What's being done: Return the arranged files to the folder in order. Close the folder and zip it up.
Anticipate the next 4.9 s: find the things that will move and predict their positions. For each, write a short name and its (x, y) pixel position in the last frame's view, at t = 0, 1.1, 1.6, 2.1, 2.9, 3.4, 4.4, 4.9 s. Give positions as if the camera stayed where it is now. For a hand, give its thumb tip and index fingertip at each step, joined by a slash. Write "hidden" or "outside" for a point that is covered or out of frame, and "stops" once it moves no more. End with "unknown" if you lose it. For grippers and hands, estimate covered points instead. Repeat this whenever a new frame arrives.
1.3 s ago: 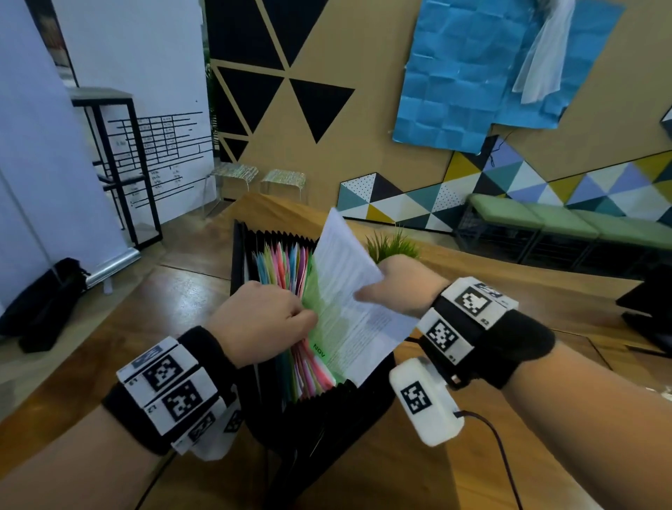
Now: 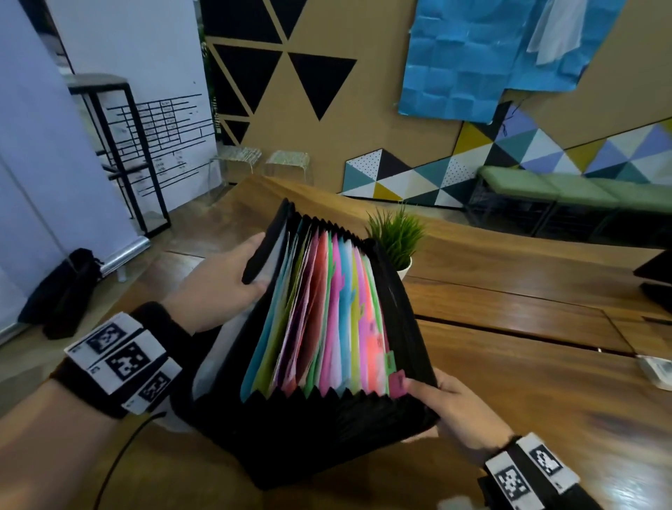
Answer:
black zippered accordion folder: (313, 347) (312, 414) (306, 406) (308, 394) (306, 452) (293, 421) (299, 424) (283, 391)
left hand: (269, 280)/(279, 231) (312, 430)/(304, 364) (284, 378)/(248, 336) (277, 354)/(279, 343) (289, 362)/(300, 359) (266, 339)/(272, 334) (303, 357)/(312, 325) (364, 365)/(366, 347)
right hand: (394, 379)/(387, 369) (367, 309)/(361, 303) (327, 300)/(313, 293) (322, 290)/(320, 294) (401, 377)/(381, 363) (425, 395)/(414, 388) (412, 383)/(412, 385) (400, 398)/(407, 405)

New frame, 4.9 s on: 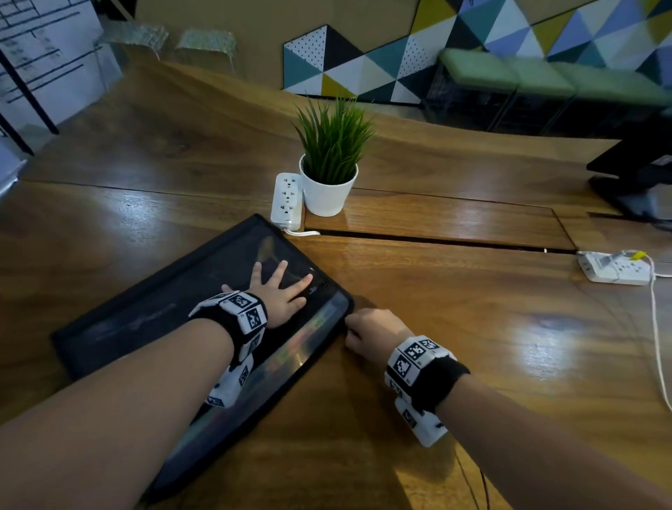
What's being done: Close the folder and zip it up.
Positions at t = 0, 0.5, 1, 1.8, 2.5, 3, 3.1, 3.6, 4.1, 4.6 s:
black zippered accordion folder: (210, 342) (212, 341) (218, 353) (231, 352) (232, 335) (197, 315) (197, 313) (189, 323) (176, 314) (169, 316)
left hand: (306, 299)/(309, 277) (347, 290)/(350, 289) (346, 282)/(349, 279) (345, 275)/(345, 272) (302, 206)/(300, 203) (252, 328)/(226, 281) (251, 324)/(224, 278) (152, 370)/(146, 307) (139, 357)/(142, 296) (120, 353)/(130, 289)
right hand: (347, 329)/(354, 335) (355, 309)/(354, 306) (354, 311)/(353, 295) (356, 319)/(349, 320) (330, 426)/(327, 428) (323, 355)/(331, 368) (313, 375)/(319, 387) (262, 413)/(269, 421) (76, 460)/(91, 457) (4, 460)/(42, 444)

